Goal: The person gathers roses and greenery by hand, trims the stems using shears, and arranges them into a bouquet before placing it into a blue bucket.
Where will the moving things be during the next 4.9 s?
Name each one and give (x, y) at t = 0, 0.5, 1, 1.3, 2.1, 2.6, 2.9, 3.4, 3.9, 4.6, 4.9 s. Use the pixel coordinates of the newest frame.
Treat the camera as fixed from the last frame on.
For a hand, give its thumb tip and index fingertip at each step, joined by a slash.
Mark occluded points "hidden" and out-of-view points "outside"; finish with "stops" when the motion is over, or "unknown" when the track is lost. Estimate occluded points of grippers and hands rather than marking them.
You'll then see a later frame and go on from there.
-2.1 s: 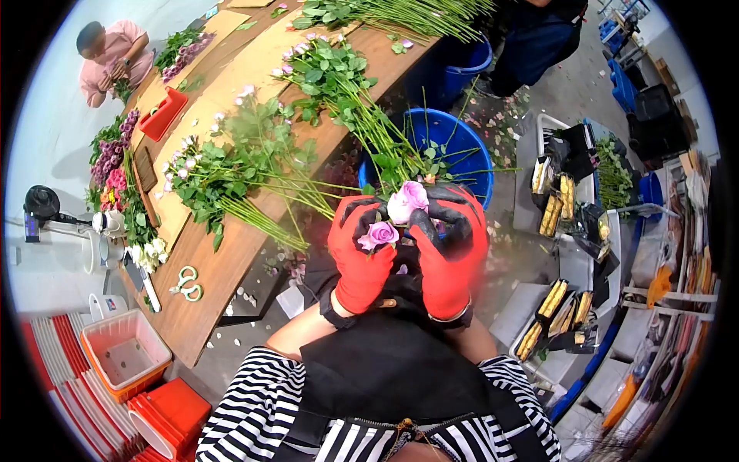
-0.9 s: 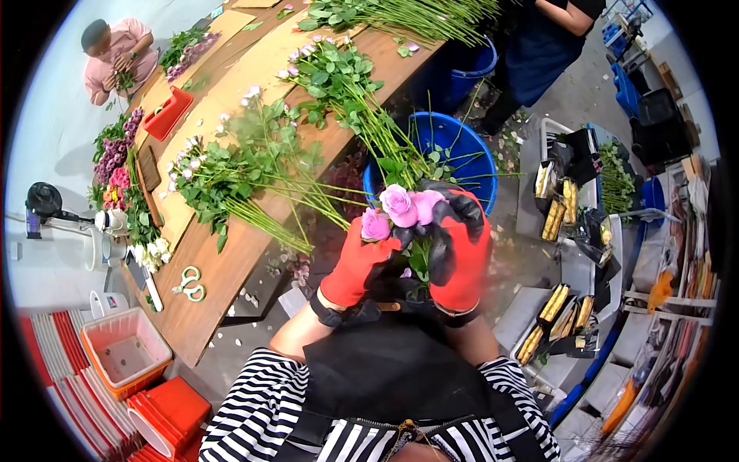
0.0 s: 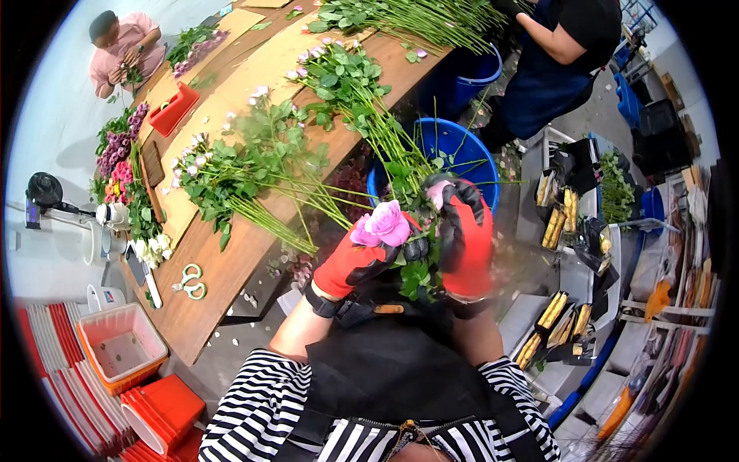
bunch of pink roses: (402, 237) (398, 241) (326, 209) (299, 204) (339, 109) (332, 99) hidden hidden hidden hidden hidden
bunch of pink roses: hidden hidden hidden hidden hidden (263, 160) (267, 158) (266, 154) (245, 153) (251, 161) (276, 151)
left hand: (383, 253)/(398, 210) (383, 259)/(401, 214) (254, 184)/(265, 172) (228, 179)/(234, 159) (241, 196)/(250, 176) (270, 229)/(269, 214) (305, 242)/(303, 225) (297, 237)/(301, 226) (273, 225)/(273, 216) (272, 194)/(276, 190) (295, 199)/(291, 190)
right hand: (445, 199)/(439, 187) (422, 217)/(407, 209) (386, 260)/(393, 207) (401, 271)/(398, 244) (433, 203)/(433, 187) (327, 188)/(334, 160) (304, 210)/(319, 188) (309, 210)/(314, 192) (301, 193)/(304, 177) (314, 214)/(314, 197) (333, 203)/(335, 187)

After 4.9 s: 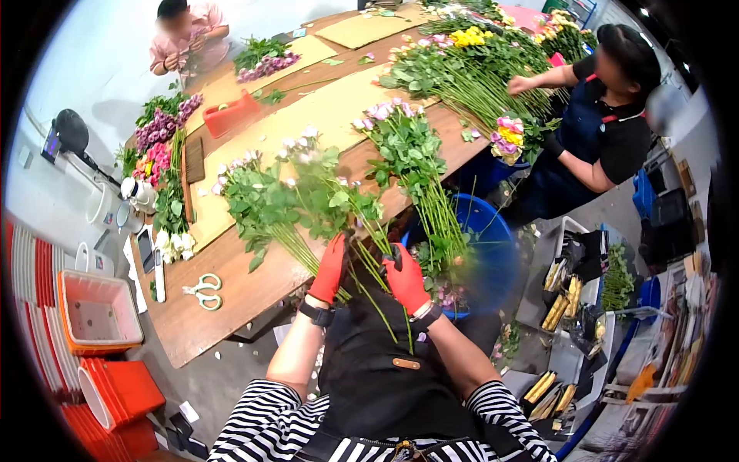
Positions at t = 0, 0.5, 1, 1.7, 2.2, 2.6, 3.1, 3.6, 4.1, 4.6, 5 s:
bunch of pink roses: (344, 199) (379, 187) (406, 249) (425, 243) (451, 265) (462, 283) (455, 278) (450, 277) (454, 276) (453, 273) (450, 271)
left hand: (344, 247)/(340, 237) (317, 215)/(335, 207) (383, 237)/(378, 207) (413, 256)/(413, 221) (441, 276)/(437, 253) (452, 300)/(456, 268) (447, 297)/(444, 264) (447, 289)/(447, 262) (442, 294)/(445, 267) (439, 283)/(441, 253) (437, 279)/(441, 257)
right hand: (386, 261)/(390, 247) (446, 292)/(456, 273) (460, 329)/(470, 311) (454, 317)/(459, 299) (480, 295)/(505, 257) (470, 290)/(485, 253) (474, 278)/(488, 259) (488, 270)/(504, 254) (484, 273)/(492, 261) (491, 277)/(506, 259) (480, 288)/(491, 273)

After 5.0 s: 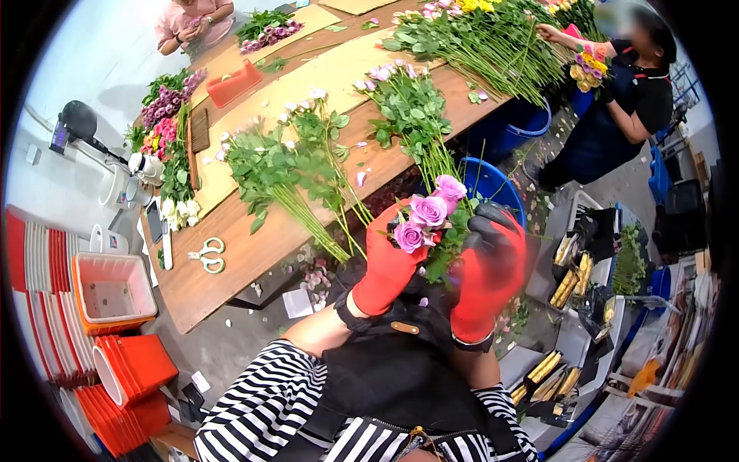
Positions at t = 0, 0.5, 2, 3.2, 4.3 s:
bunch of pink roses: (436, 224) (416, 213) (404, 127) (402, 113) hidden
bunch of pink roses: (323, 156) (323, 156) (323, 156) (327, 142) (385, 194)
left hand: (424, 233)/(427, 209) (407, 233)/(411, 204) (301, 171)/(315, 157) (354, 229)/(343, 205) (369, 200)/(368, 177)
right hand: (467, 243)/(478, 226) (462, 248)/(474, 225) (454, 213)/(456, 194) (363, 190)/(370, 189) (442, 274)/(455, 249)

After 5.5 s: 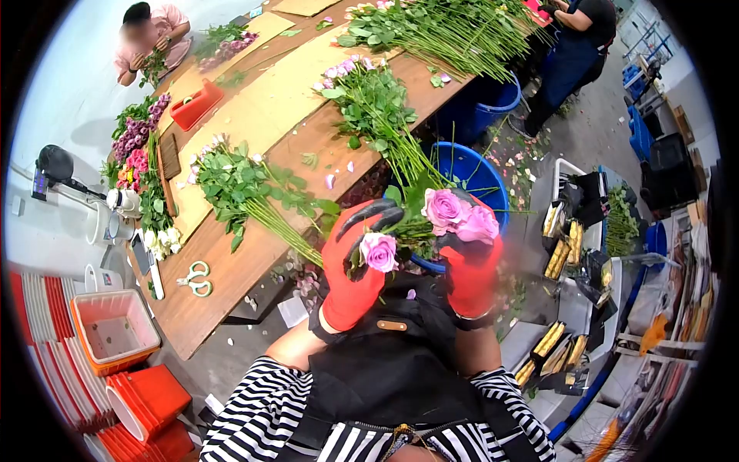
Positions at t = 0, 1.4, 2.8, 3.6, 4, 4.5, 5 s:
bunch of pink roses: (425, 229) (429, 242) (399, 232) (396, 235) (402, 235) (395, 233) (399, 241)
left hand: (385, 244)/(379, 213) (414, 257)/(411, 216) (403, 249)/(404, 228) (399, 251)/(399, 229) (400, 256)/(400, 230) (397, 245)/(400, 231) (389, 252)/(393, 241)
right hand: (432, 248)/(461, 200) (454, 240)/(480, 182) (448, 225)/(469, 200) (445, 231)/(460, 200) (438, 229)/(447, 202) (434, 231)/(448, 198) (447, 219)/(443, 203)

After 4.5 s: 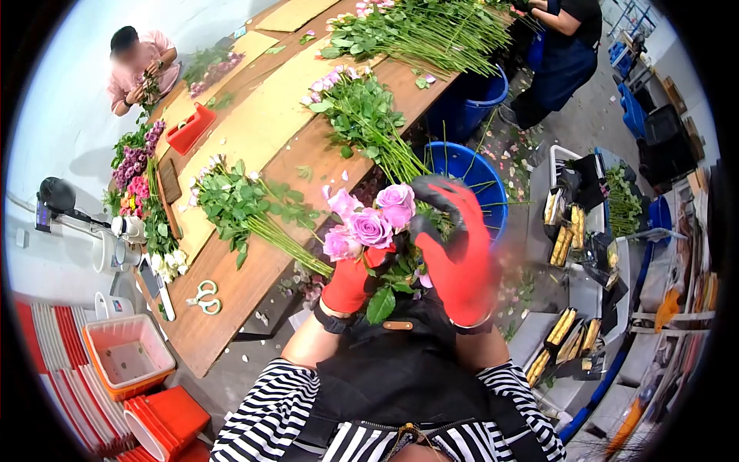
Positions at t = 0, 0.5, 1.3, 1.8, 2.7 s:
bunch of pink roses: (379, 233) (382, 239) (378, 231) (387, 221) (388, 225)
left hand: (390, 246)/(391, 233) (385, 254)/(387, 243) (392, 248)/(390, 232) (402, 245)/(401, 207) (396, 255)/(397, 241)
right hand: (420, 229)/(430, 196) (434, 216)/(429, 201) (435, 223)/(447, 201) (401, 234)/(419, 197) (438, 216)/(437, 200)

